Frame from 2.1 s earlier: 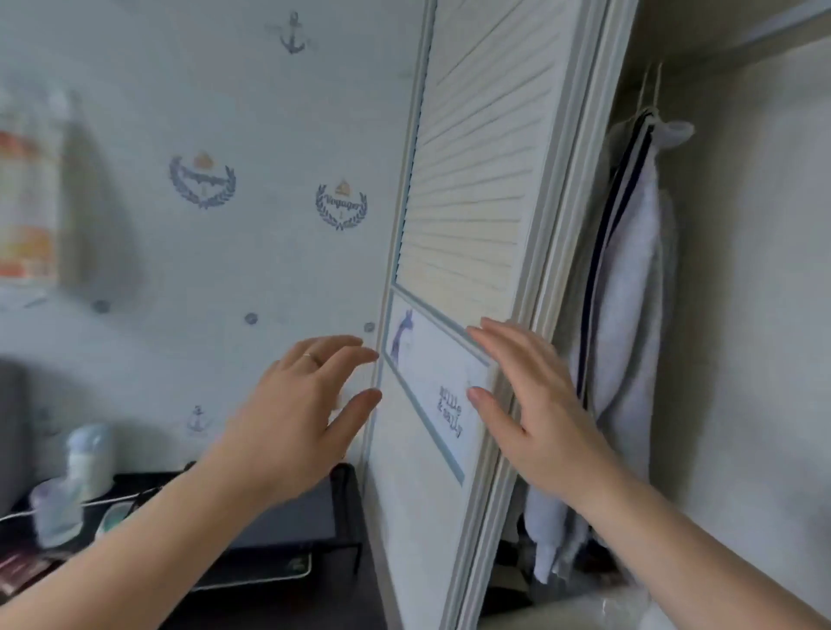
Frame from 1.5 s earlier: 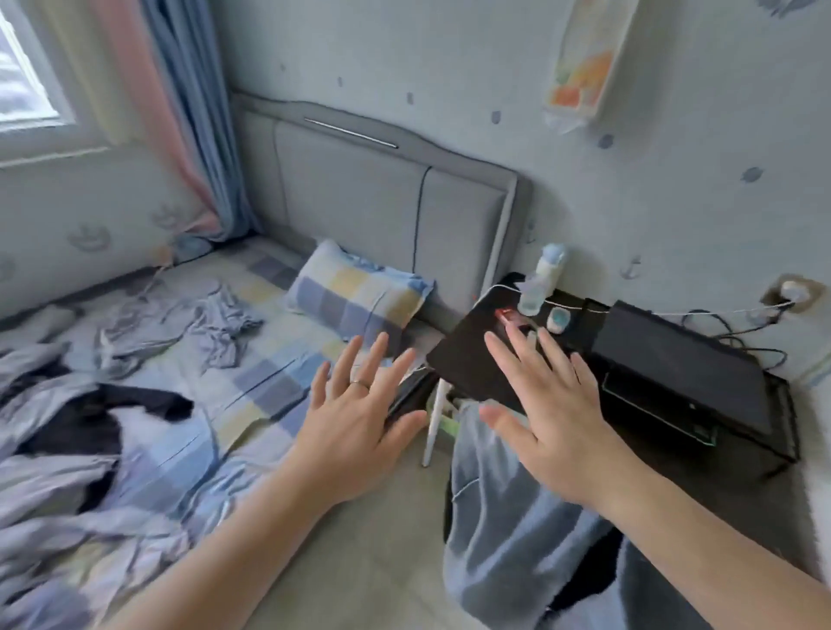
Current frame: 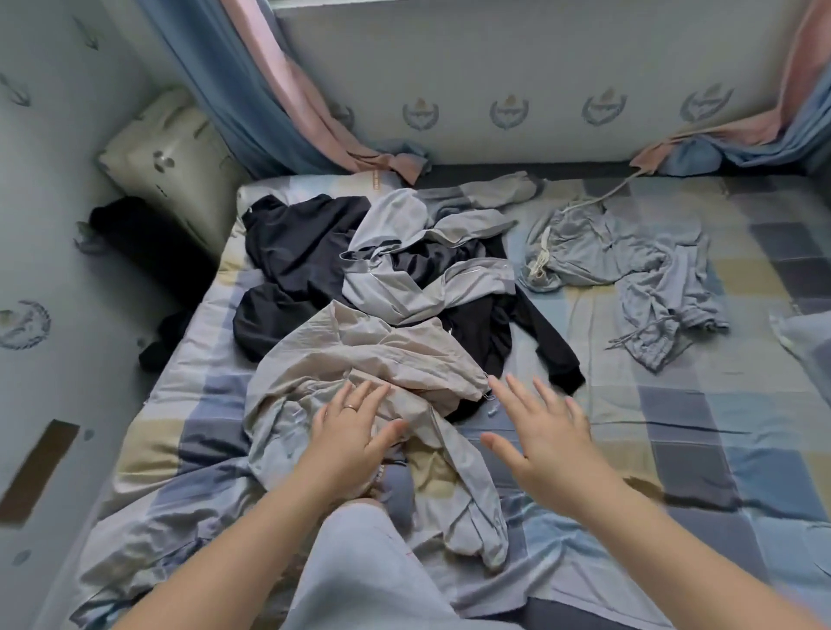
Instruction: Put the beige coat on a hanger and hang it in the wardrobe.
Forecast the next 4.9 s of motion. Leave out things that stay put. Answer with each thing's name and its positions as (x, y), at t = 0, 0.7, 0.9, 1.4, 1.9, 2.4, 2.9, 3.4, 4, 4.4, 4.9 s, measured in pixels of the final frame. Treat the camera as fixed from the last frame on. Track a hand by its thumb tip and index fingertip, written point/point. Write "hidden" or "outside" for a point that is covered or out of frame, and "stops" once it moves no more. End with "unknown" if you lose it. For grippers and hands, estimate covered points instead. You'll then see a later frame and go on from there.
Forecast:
beige zip-up coat: (370, 377) (380, 418) (383, 430) (403, 445) (450, 481) (523, 488) (395, 424) (391, 400) (532, 438) (503, 469) (529, 455)
left hand: (397, 416)/(387, 380) (328, 353)/(314, 329) (332, 366)/(322, 348) (355, 437)/(355, 436) (434, 426)/(460, 459) (509, 461)/(513, 469) (251, 416)/(306, 392) (259, 324)/(266, 272) (612, 368)/(609, 376) (605, 301)/(590, 349) (637, 302)/(653, 331)
right hand: (485, 428)/(492, 371) (356, 383)/(369, 348) (363, 379)/(370, 342) (405, 419)/(404, 420) (503, 456)/(481, 434) (513, 529)/(483, 498) (388, 489)/(384, 416) (411, 352)/(413, 368) (737, 274)/(744, 270) (672, 388)/(668, 317) (699, 393)/(728, 422)

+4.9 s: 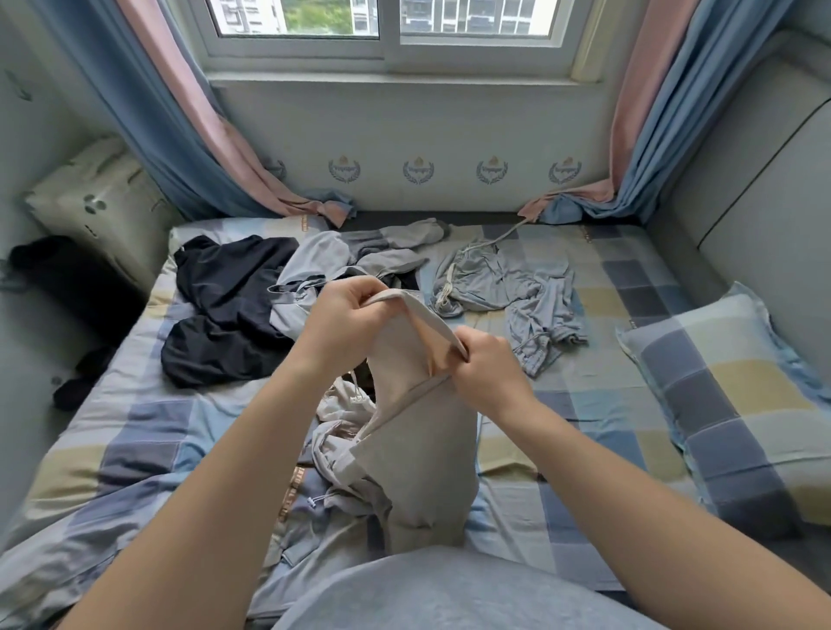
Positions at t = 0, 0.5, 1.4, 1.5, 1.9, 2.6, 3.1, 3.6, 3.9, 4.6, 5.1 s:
beige zip-up coat: (409, 435) (449, 428) (419, 447) (415, 454) (415, 459) (458, 467) (474, 427) (406, 438) (445, 399) (562, 439) (437, 412)
left hand: (395, 298)/(400, 312) (424, 336)/(402, 300) (421, 329)/(427, 352) (439, 334)/(446, 355) (440, 334)/(449, 352) (519, 429)/(497, 349) (451, 348)/(445, 380) (426, 279)/(443, 284) (433, 234)/(450, 237) (559, 397)/(547, 377) (404, 288)/(407, 309)
right hand: (453, 353)/(460, 365) (516, 355)/(509, 358) (527, 393)/(535, 384) (495, 390)/(510, 348) (484, 392)/(464, 385) (512, 324)/(522, 356) (562, 296)/(566, 288) (417, 416)/(429, 383) (482, 377)/(475, 388) (569, 259)/(573, 309) (531, 318)/(539, 305)

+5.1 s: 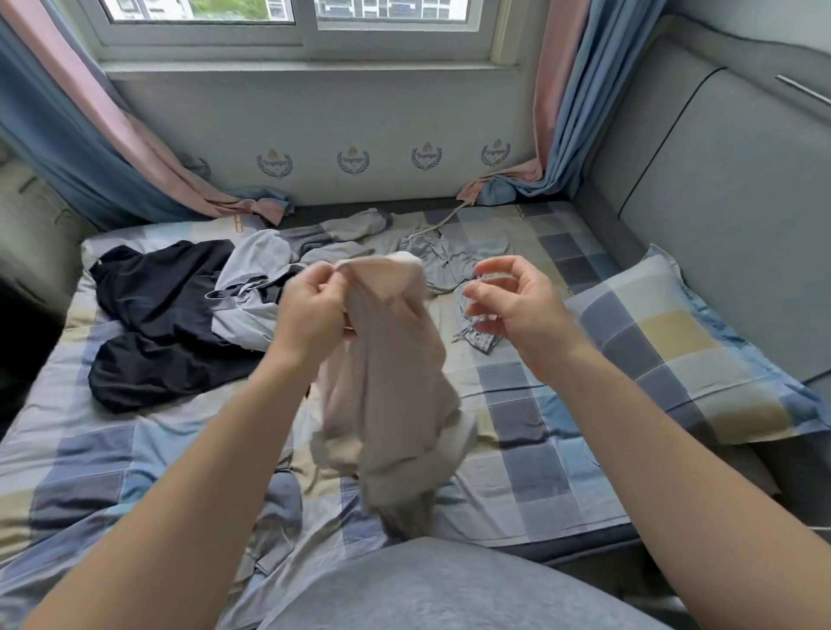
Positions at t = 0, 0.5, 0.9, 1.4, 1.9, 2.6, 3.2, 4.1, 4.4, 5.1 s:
beige zip-up coat: (390, 390) (383, 391) (429, 397) (480, 418) (401, 400) (412, 405) (467, 426) (414, 409) (413, 403) (443, 422)
left hand: (344, 272)/(348, 293) (381, 246)/(386, 266) (364, 288)/(370, 279) (451, 378)/(469, 388) (403, 287)/(417, 291) (357, 297)/(370, 291) (481, 393)/(473, 345) (404, 325)/(430, 331) (393, 324)/(407, 320) (400, 369)/(408, 397)
right hand: (469, 288)/(475, 275) (413, 384)/(411, 388) (514, 346)/(518, 364) (470, 285)/(464, 276) (396, 444)/(421, 400) (500, 394)/(489, 403) (478, 310)/(484, 325) (456, 398)/(455, 436) (473, 412)/(461, 419) (541, 322)/(540, 338)

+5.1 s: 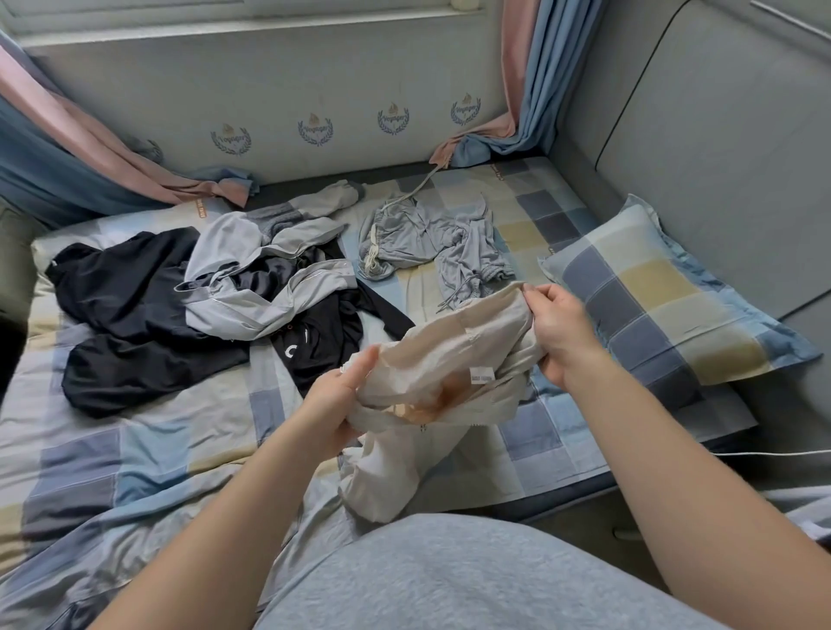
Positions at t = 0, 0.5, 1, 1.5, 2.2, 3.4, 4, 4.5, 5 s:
beige zip-up coat: (428, 396) (424, 396) (393, 399) (412, 412) (388, 539) hidden hidden hidden hidden
left hand: (379, 347)/(391, 374) (365, 356)/(384, 358) (387, 323)/(409, 330) (342, 380)/(346, 375) (367, 453)/(374, 467) unknown
right hand: (520, 285)/(520, 302) (503, 302)/(515, 290) (426, 371)/(425, 405) (502, 370)/(493, 354) outside unknown

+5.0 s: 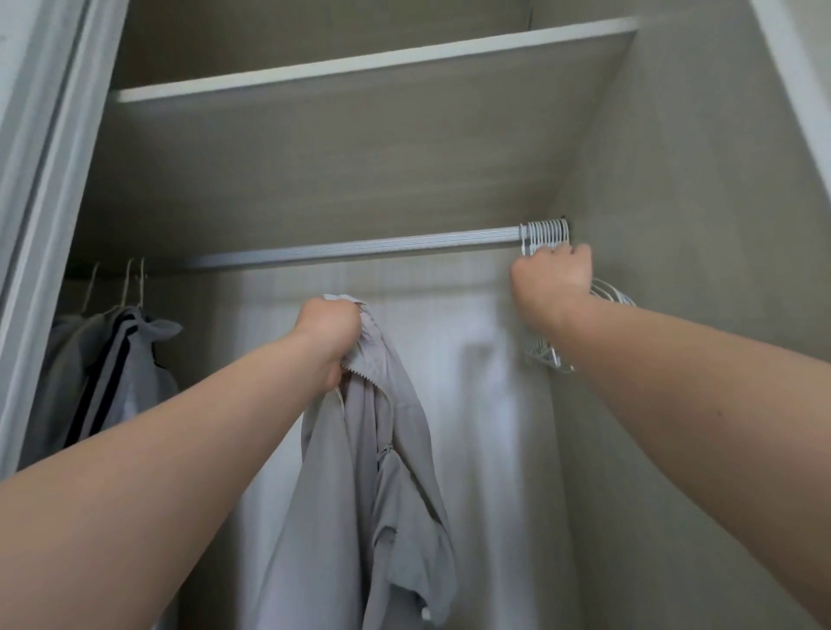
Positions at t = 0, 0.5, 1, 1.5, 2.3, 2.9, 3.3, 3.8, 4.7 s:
beige zip-up coat: (364, 481) (334, 472) (42, 542) hidden hidden hidden hidden hidden hidden
white wire hanger: (535, 305) (515, 283) (393, 167) hidden hidden hidden hidden hidden hidden
left hand: (349, 317)/(356, 313) (299, 268)/(291, 255) (42, 61)/(21, 52) unknown
right hand: (540, 285)/(535, 268) (507, 252)/(508, 250) (487, 229)/(481, 220) unknown

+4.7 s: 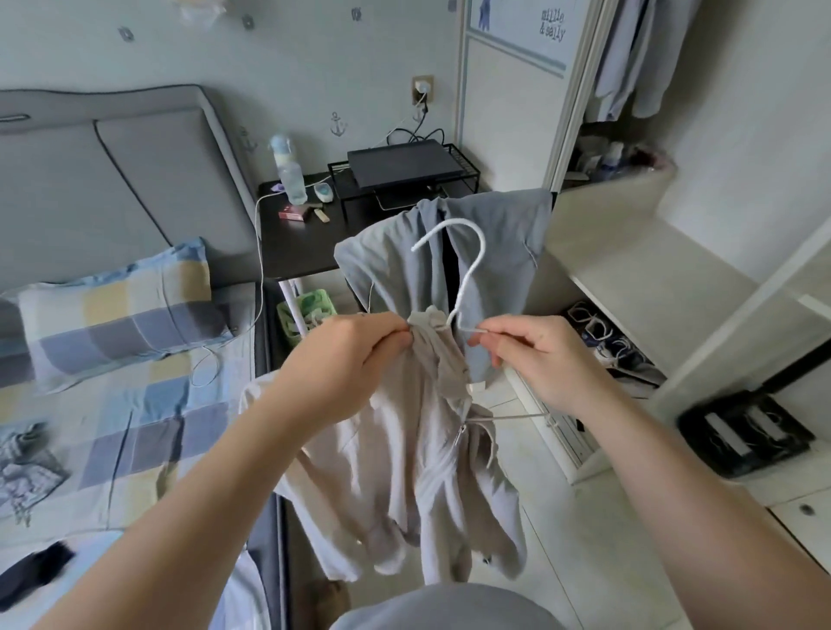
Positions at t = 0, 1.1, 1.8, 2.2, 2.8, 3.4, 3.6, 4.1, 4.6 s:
beige zip-up coat: (403, 455) (375, 443) (402, 463) (388, 447) (413, 442) (446, 441) (438, 440) (419, 427) (400, 390)
white wire hanger: (452, 357) (375, 319) (389, 322) (359, 352) (429, 362) (464, 361) (460, 360) (435, 332) (422, 314)
left hand: (402, 331)/(401, 353) (340, 311)/(353, 340) (356, 314)/(367, 336) (335, 342)/(349, 357) (403, 353)/(408, 364) (350, 322)/(359, 331) (345, 314)/(354, 322) (350, 298)/(360, 295) (422, 400)/(406, 392)
right hand: (477, 333)/(463, 337) (420, 396)/(426, 397) (443, 461)/(456, 453) (523, 394)/(508, 399) (441, 368)/(436, 363) (464, 339)/(480, 371) (458, 335)/(467, 366) (426, 308)/(444, 346) (414, 291)/(421, 325)

